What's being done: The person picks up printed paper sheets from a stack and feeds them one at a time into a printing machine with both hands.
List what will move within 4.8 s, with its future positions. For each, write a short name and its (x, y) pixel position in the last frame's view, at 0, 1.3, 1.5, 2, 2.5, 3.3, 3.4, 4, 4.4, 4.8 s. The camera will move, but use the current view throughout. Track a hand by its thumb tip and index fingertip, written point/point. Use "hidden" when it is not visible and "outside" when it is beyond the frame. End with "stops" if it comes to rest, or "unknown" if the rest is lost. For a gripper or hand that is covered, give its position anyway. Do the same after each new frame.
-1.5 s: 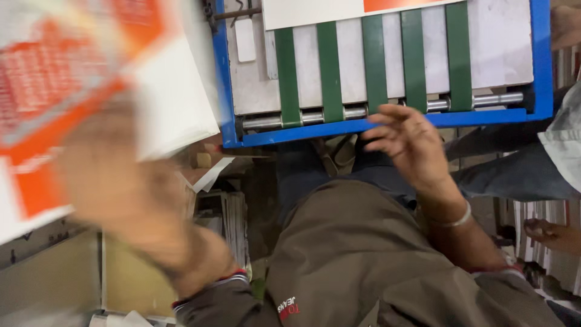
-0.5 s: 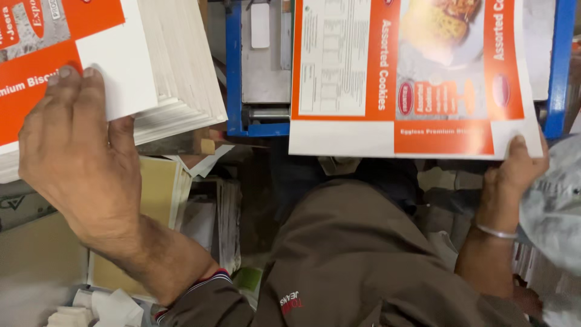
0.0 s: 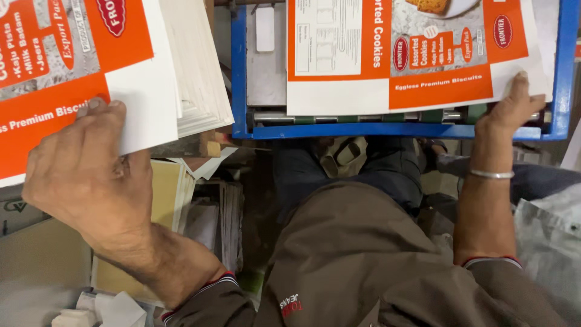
orange and white printed sheet: (73, 64) (279, 78) (356, 56) (410, 66) (411, 45) (425, 4) (425, 4) hidden hidden hidden
orange and white printed sheet: hidden (65, 79) (65, 79) (80, 50) (80, 55) (75, 13) (169, 56) (354, 44) (417, 53) (407, 62)
orange and white printed sheet: hidden hidden hidden hidden hidden (164, 24) (164, 24) (164, 24) (115, 11) (95, 35)
left hand: (125, 151)/(115, 123) (267, 205)/(245, 159) (169, 149)/(140, 110) (125, 147)/(121, 113) (129, 160)/(125, 121) (127, 130)/(110, 98) (271, 134)/(260, 103) (189, 162)/(157, 131) (123, 156)/(125, 132) (137, 153)/(125, 124)
right hand: (520, 72)/(535, 73) (451, 73)/(455, 53) (477, 78)/(492, 61) (493, 148)/(506, 132) (495, 89)/(506, 79) (410, 107)/(392, 95) (380, 144)/(360, 111) (479, 78)/(494, 62) (498, 127)/(513, 113) (496, 132)/(508, 119)

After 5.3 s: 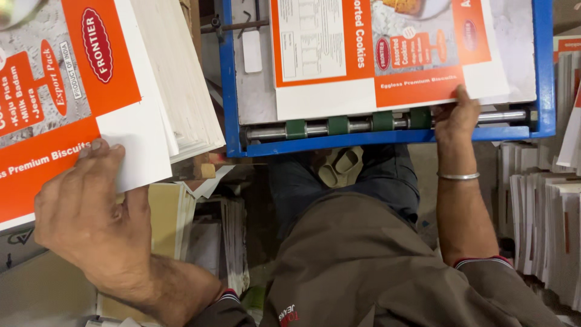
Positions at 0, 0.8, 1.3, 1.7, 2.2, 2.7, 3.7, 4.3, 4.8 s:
orange and white printed sheet: (386, 50) (420, 24) hidden hidden hidden hidden hidden hidden hidden
orange and white printed sheet: (68, 95) (184, 106) (340, 65) (401, 64) (394, 59) (378, 39) (378, 39) hidden hidden
orange and white printed sheet: hidden hidden (65, 104) (64, 106) (63, 105) (63, 122) (247, 122) (387, 66) (380, 57)
orange and white printed sheet: hidden hidden hidden hidden hidden hidden (40, 129) (65, 124) (71, 118)
left hand: (136, 174)/(116, 159) (326, 170)/(320, 128) (178, 174)/(142, 144) (130, 155)/(125, 136) (132, 166)/(119, 138) (148, 181)/(118, 146) (240, 213)/(219, 185) (149, 168)/(129, 147) (155, 166)/(125, 142)
right hand: (461, 86)/(458, 84) (359, 139)/(341, 104) (465, 80)/(478, 59) (494, 130)/(511, 113) (484, 107)/(496, 91) (444, 93)/(433, 91) (447, 75)/(456, 52) (496, 131)/(509, 110) (486, 99)/(498, 82)

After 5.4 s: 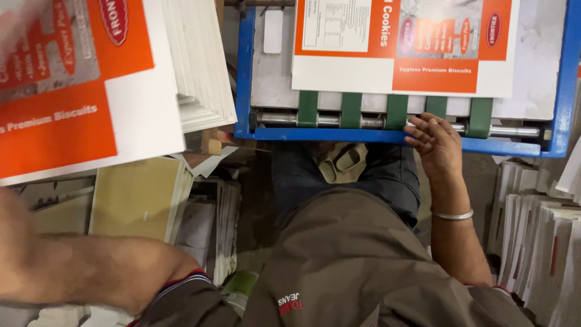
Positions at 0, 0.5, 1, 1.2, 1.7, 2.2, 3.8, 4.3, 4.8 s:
orange and white printed sheet: (23, 36) (194, 95) (369, 69) (417, 52) (414, 78) (412, 50) hidden hidden hidden
orange and white printed sheet: (91, 91) (89, 91) (86, 92) (88, 94) (98, 93) (93, 100) (415, 60) (411, 77) (404, 49)
orange and white printed sheet: hidden hidden hidden hidden hidden hidden (46, 98) (94, 82) (89, 74)
left hand: (91, 152)/(59, 114) (364, 177)/(360, 125) (177, 145)/(147, 113) (155, 135)/(145, 108) (151, 126)/(134, 103) (156, 132)/(132, 106) unknown
right hand: (435, 118)/(424, 114) (398, 127)/(382, 93) (498, 88)/(509, 68) (519, 113)/(535, 88) (512, 155)/(528, 133) (498, 96)/(497, 86) (503, 134)/(516, 112) (499, 153)/(516, 133) (466, 115)/(459, 112)

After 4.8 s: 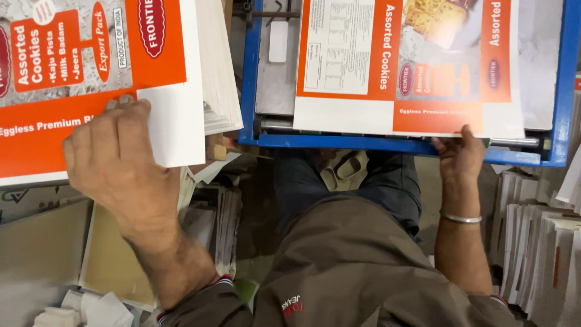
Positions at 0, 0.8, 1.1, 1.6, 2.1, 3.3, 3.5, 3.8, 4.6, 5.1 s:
orange and white printed sheet: (409, 59) (480, 36) (480, 36) hidden hidden hidden hidden hidden hidden hidden
orange and white printed sheet: (95, 73) (209, 88) (327, 81) (431, 70) (418, 84) (471, 36) (471, 36) hidden hidden hidden
orange and white printed sheet: hidden hidden (70, 64) (90, 69) (94, 62) (224, 84) (307, 79) (412, 46) (420, 89) (413, 59)
orange and white printed sheet: hidden hidden hidden hidden hidden outside outside outside (90, 60) (85, 45)
left hand: (159, 117)/(142, 109) (371, 174)/(364, 122) (259, 154)/(223, 105) (169, 115)/(149, 82) (155, 114)/(143, 98) (366, 158)/(361, 109) (310, 152)/(281, 98) (189, 93)/(140, 47) (149, 103)/(141, 84) (147, 103)/(134, 90)
right hand: (467, 126)/(461, 122) (395, 135)/(375, 108) (474, 97)/(482, 74) (515, 142)/(532, 122) (506, 163)/(521, 144) (405, 127)/(379, 100) (456, 92)/(452, 73) (505, 103)/(516, 84) (495, 170)/(513, 154) (472, 123)/(464, 119)

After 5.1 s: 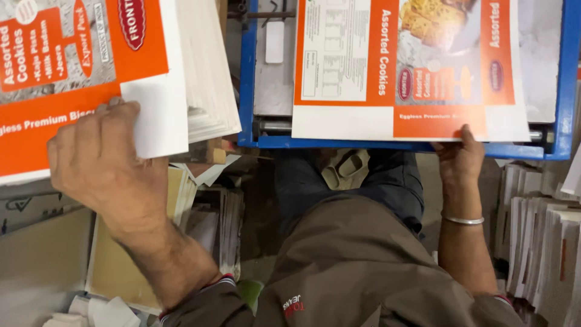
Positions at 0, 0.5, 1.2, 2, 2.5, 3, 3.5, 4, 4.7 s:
orange and white printed sheet: (409, 64) (406, 47) (406, 47) hidden hidden hidden hidden hidden hidden
orange and white printed sheet: (82, 73) (69, 55) (348, 77) (409, 101) (413, 69) (400, 53) (400, 53) hidden hidden
orange and white printed sheet: hidden (158, 63) (158, 63) (91, 68) (89, 73) (30, 37) (214, 94) (409, 53) (412, 95)
orange and white printed sheet: hidden hidden hidden hidden hidden (94, 70) (88, 78) (79, 88) (90, 78)
left hand: (144, 122)/(131, 111) (131, 121)/(118, 102) (215, 144)/(164, 98) (138, 135)/(120, 107) (143, 131)/(121, 103) (38, 114)/(28, 110) (358, 182)/(350, 134) (161, 135)/(134, 94) (140, 138)/(139, 113)
right hand: (470, 127)/(462, 123) (429, 127)/(414, 114) (476, 99)/(491, 79) (495, 184)/(510, 165) (496, 125)/(504, 113) (447, 134)/(437, 129) (391, 133)/(377, 104) (505, 103)/(526, 78) (498, 174)/(510, 157)

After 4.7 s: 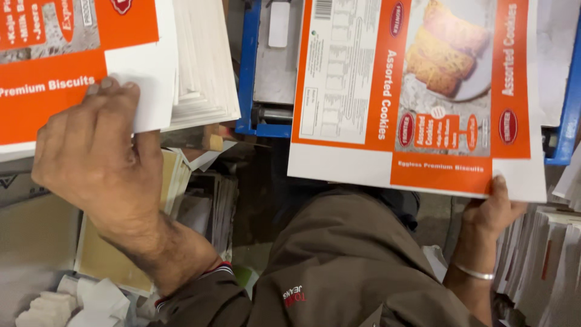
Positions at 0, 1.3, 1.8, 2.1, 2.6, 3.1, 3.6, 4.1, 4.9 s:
orange and white printed sheet: (418, 91) (493, 27) (493, 27) hidden hidden hidden hidden hidden hidden
orange and white printed sheet: (77, 59) (198, 84) (381, 61) (442, 65) (421, 88) (418, 56) (413, 39) (413, 39) hidden
orange and white printed sheet: hidden hidden (72, 59) (77, 69) (79, 50) (68, 49) (35, 45) (250, 86) (424, 82)
orange and white printed sheet: hidden hidden hidden hidden hidden hidden (153, 52) (153, 52) (72, 61)
left hand: (132, 126)/(130, 100) (350, 159)/(353, 113) (192, 125)/(151, 79) (148, 114)/(140, 73) (131, 109)/(131, 89) (144, 106)/(132, 87) (118, 111)/(99, 68) (316, 177)/(297, 120) (128, 107)/(127, 85)
right hand: (499, 176)/(513, 159) (393, 142)/(378, 100) (500, 99)/(516, 82) (526, 136)/(542, 116) (509, 172)/(522, 156) (491, 119)/(485, 111) (448, 122)/(433, 109) (449, 95)/(448, 70) (518, 169)/(533, 148)

